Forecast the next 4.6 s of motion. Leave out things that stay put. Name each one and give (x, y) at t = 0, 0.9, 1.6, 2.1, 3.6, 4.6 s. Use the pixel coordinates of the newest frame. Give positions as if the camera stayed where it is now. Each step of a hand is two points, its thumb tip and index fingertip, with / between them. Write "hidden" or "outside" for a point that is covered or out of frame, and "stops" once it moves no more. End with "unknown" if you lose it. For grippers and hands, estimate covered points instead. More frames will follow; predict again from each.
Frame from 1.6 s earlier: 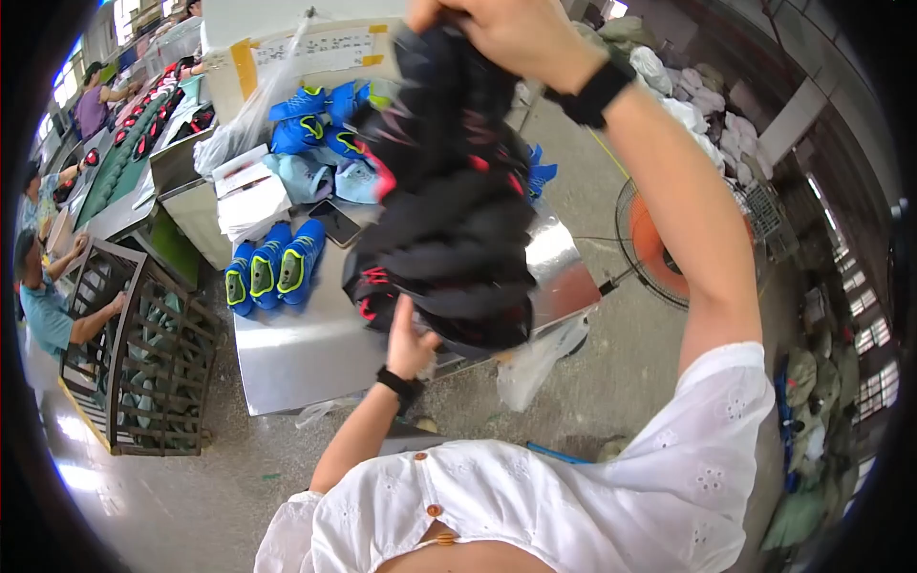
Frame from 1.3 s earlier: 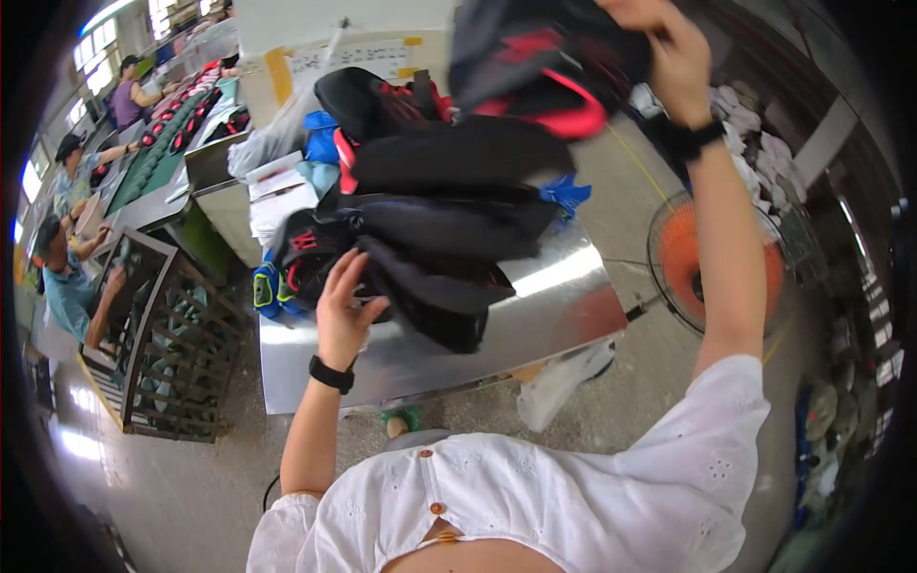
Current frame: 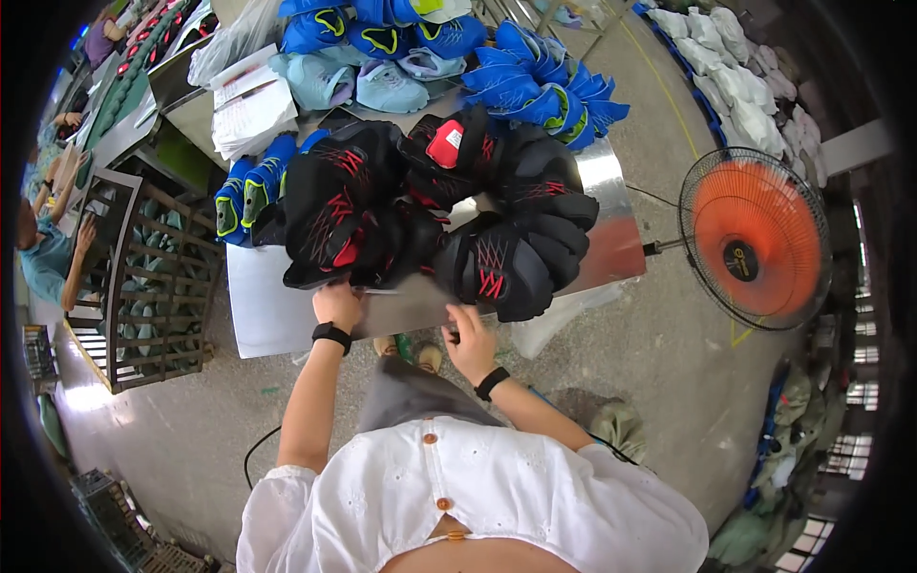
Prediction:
bundle of black and red shoe uppers: (348, 208) (348, 195) (351, 177) (393, 118) (362, 203) (381, 177)
bundle of black and red shoe uppers: (527, 215) (523, 209) (534, 202) (543, 198) (536, 200) (548, 181)
bunch of white strings: hidden (351, 331) (343, 311) (440, 221) (400, 164) (401, 163)
small black thread snips: (453, 335) hidden hidden (465, 106) hidden (448, 180)
left hand: (361, 290)/(346, 273) (366, 305)/(384, 277) (342, 288)/(362, 264) (442, 179)/(455, 165) (381, 159)/(376, 157) (445, 149)/(433, 159)
right hand: (446, 333)/(453, 301) (445, 296)/(450, 277) (474, 222)/(473, 196) (445, 115)/(448, 118) (554, 164)/(544, 165) (450, 175)/(457, 178)

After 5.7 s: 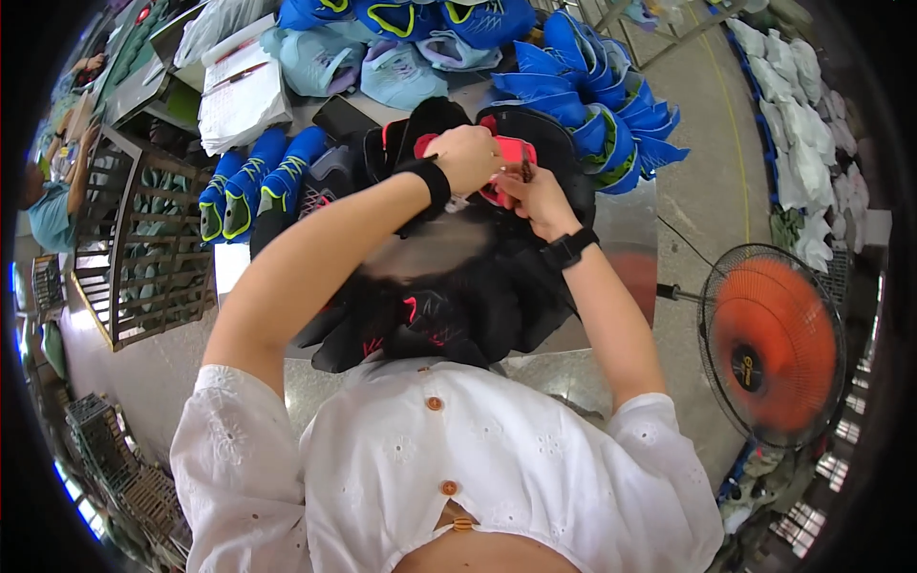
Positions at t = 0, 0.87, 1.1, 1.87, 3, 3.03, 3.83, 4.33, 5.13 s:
bundle of black and red shoe uppers: (327, 201) (327, 201) (327, 201) (327, 201) (318, 241) (316, 241) (308, 232) (301, 229) (320, 229)
bundle of black and red shoe uppers: (523, 272) (552, 267) (538, 255) (543, 254) (535, 241) (534, 239) (570, 221) (569, 219) (542, 220)
bunch of white strings: hidden hidden hidden hidden (379, 299) (376, 299) (310, 323) (305, 325) (294, 339)
white string: hidden hidden hidden hidden hidden hidden (435, 314) (503, 335) (503, 335)
small black thread snips: (526, 172) (631, 176) (621, 177) (651, 230) hidden hidden hidden hidden hidden
left hand: (494, 164)/(487, 160) (546, 226)/(540, 208) (528, 220)/(525, 202) (531, 201)/(511, 194) (367, 340)/(370, 321) (361, 338)/(366, 320) (287, 332)/(288, 327) (284, 327)/(275, 327) (282, 337)/(244, 265)
right hand: (498, 175)/(499, 180) (612, 166)/(603, 187) (601, 165)/(596, 186) (642, 217)/(621, 240) (418, 287)/(415, 261) (418, 286)/(416, 261) (490, 335)/(491, 328) (503, 357)/(506, 352) (389, 185)/(397, 139)

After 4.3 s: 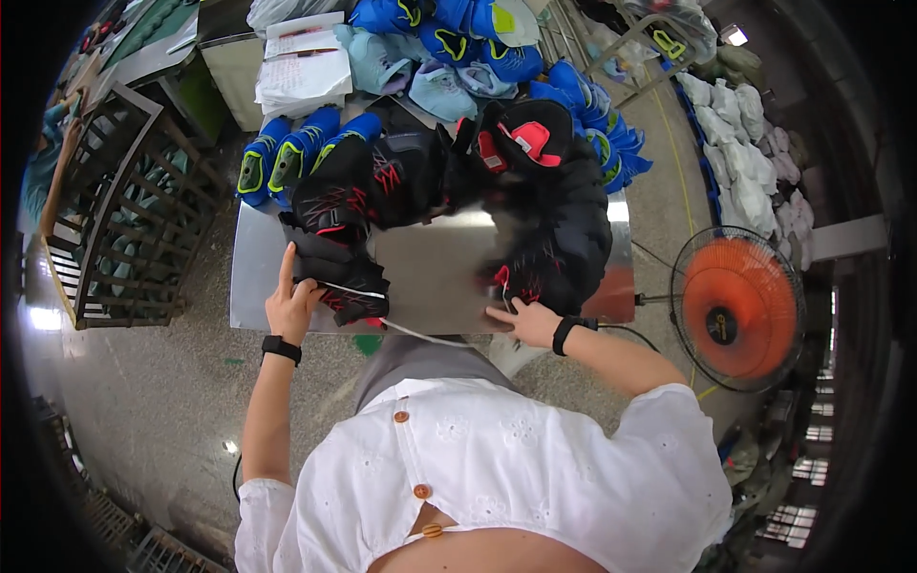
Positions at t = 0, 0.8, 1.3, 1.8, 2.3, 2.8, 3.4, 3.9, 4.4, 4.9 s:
bundle of black and red shoe uppers: (358, 193) (375, 201) (372, 206) (369, 230) (306, 82) (111, 165) (142, 31) outside outside outside
bunch of white strings: (344, 289) (329, 304) (331, 309) (348, 328) (266, 236) (108, 300) (116, 107) outside (206, 18) (223, 9)
left hand: (318, 292)/(310, 288) (316, 301)/(283, 224) (324, 306)/(294, 227) (331, 316)/(312, 238) (238, 227)/(177, 103) (103, 298)/(57, 235) (108, 108)/(90, 70) outside outside outside/(234, 2)
right hand: (520, 335)/(521, 333) (440, 171)/(449, 137) (446, 159)/(432, 144) (447, 183)/(423, 165) (522, 40)/outside (149, 120)/(154, 66) outside outside outside (230, 46)/(230, 48)

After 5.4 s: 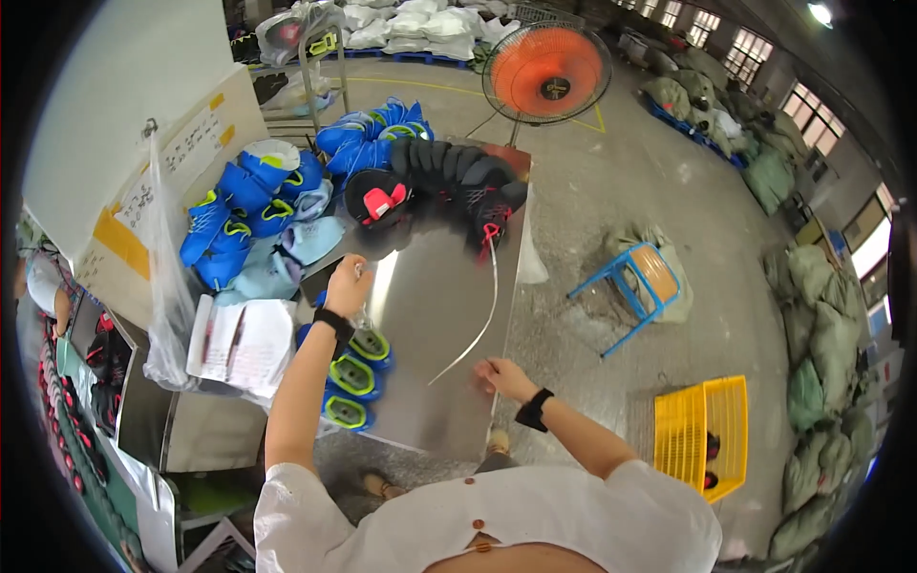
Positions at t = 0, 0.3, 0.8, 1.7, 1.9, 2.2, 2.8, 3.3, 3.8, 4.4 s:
bundle of black and red shoe uppers: (451, 175) (460, 170) (448, 180) (448, 183) (446, 181) (445, 184) (444, 187) (470, 202) outside outside
bunch of white strings: (358, 279) hidden hidden (398, 247) hidden hidden hidden (476, 235) outside outside
white string: (487, 318) (487, 318) (495, 302) (518, 272) (514, 268) (509, 263) (509, 261) (545, 224) (601, 493) outside
small black thread snips: (491, 367) (498, 324) (505, 263) (518, 260) (518, 260) (518, 261) (521, 261) (562, 189) (583, 469) hidden
left hand: (366, 272)/(359, 262) (395, 234)/(384, 226) (401, 217)/(392, 215) (403, 211)/(390, 218) (382, 206)/(369, 212) (375, 214)/(372, 210) (392, 213)/(387, 215) (447, 196)/(446, 199) outside outside
right hand: (484, 367)/(479, 371) (543, 344)/(535, 340) (498, 268)/(494, 263) (512, 261)/(505, 265) (512, 260)/(505, 266) (512, 262)/(506, 269) (516, 263)/(510, 269) (552, 191)/(556, 197) (589, 486)/(586, 471) outside

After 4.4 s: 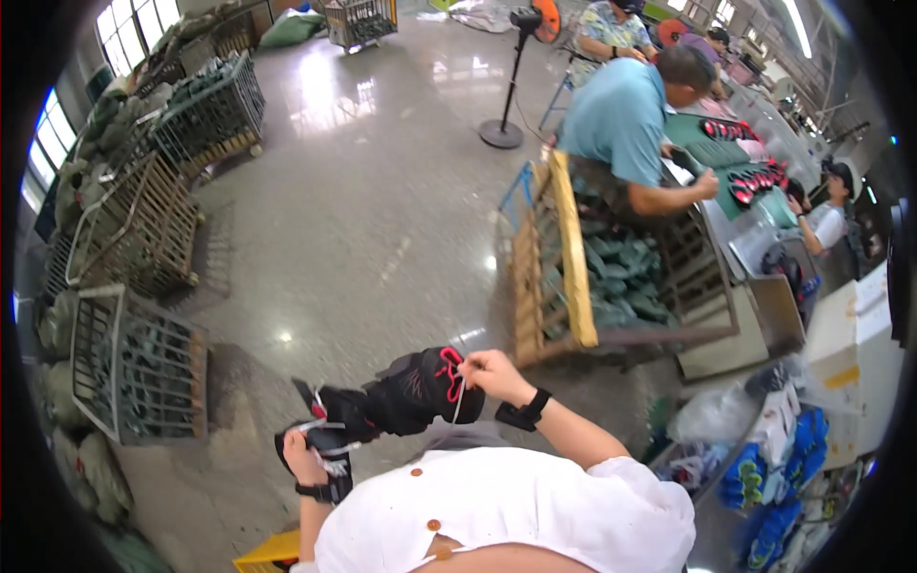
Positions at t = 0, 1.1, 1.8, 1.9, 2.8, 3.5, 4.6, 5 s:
bundle of black and red shoe uppers: (387, 404) (385, 10) outside (454, 0) outside (629, 42) outside hidden
bunch of white strings: (332, 456) (358, 43) (419, 22) (422, 23) (571, 8) hidden (509, 3) (465, 10)
white string: (460, 398) (406, 44) (467, 25) (468, 26) (593, 10) (617, 49) (488, 7) (466, 10)
small black thread snips: hidden (439, 36) hidden hidden hidden hidden hidden (461, 10)
left hand: (294, 427)/(302, 430) (351, 45)/(352, 44) (428, 16)/(428, 18) (430, 16)/(430, 18) (580, 3)/(581, 5) (641, 62)/(647, 64) outside/(499, 1) (470, 8)/(467, 9)
right hand: (463, 366)/(467, 376) (434, 35)/(435, 38) (476, 23)/(473, 25) (477, 24)/(475, 26) (597, 8)/(596, 11) (610, 47)/(609, 49) (479, 14)/(479, 15) (460, 9)/(462, 12)

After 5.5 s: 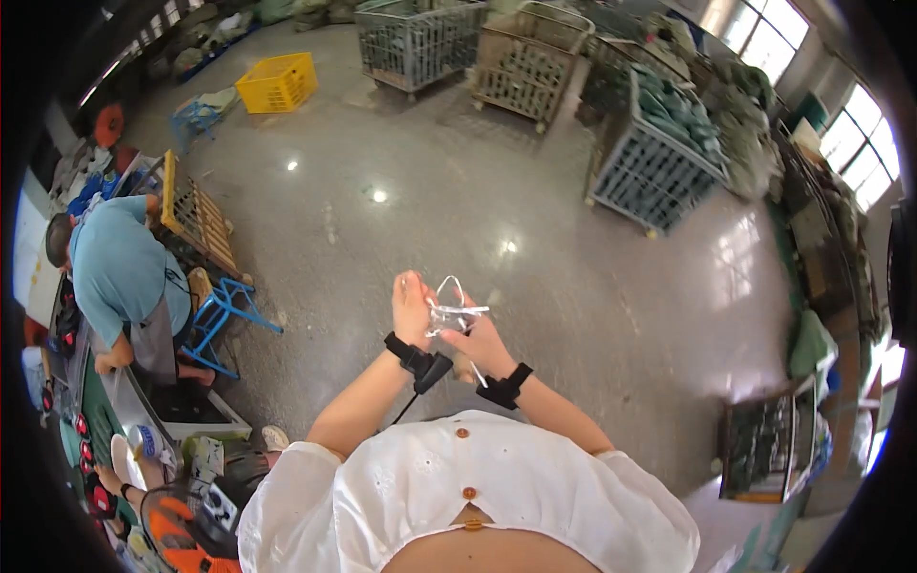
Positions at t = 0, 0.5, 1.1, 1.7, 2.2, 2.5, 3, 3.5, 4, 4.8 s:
bunch of white strings: (451, 308) (312, 169) (260, 99) (215, 97) (191, 91) (185, 92) (157, 116) (154, 114) (157, 126) (154, 155)
white string: (458, 327) (318, 175) (270, 106) (218, 102) (195, 93) (185, 92) (159, 115) (154, 114) (157, 126) (154, 155)
small black thread snips: (368, 334) (320, 154) (276, 103) (226, 99) (205, 93) (187, 90) (166, 109) (152, 112) (150, 133) hidden
left hand: (409, 273)/(417, 279) (299, 177)/(301, 185) (255, 106)/(255, 110) (213, 103)/(211, 103) (192, 93)/(190, 94) (184, 92)/(182, 91) (157, 120)/(156, 119) (154, 114)/(152, 119) (156, 129)/(157, 129) (153, 156)/(153, 159)
right hand: (444, 327)/(457, 289) (309, 162)/(314, 170) (275, 102)/(273, 101) (226, 99)/(221, 100) (205, 93)/(202, 94) (186, 91)/(185, 94) (165, 110)/(164, 113) (151, 115)/(152, 115) (150, 133)/(152, 134) (158, 150)/(158, 152)

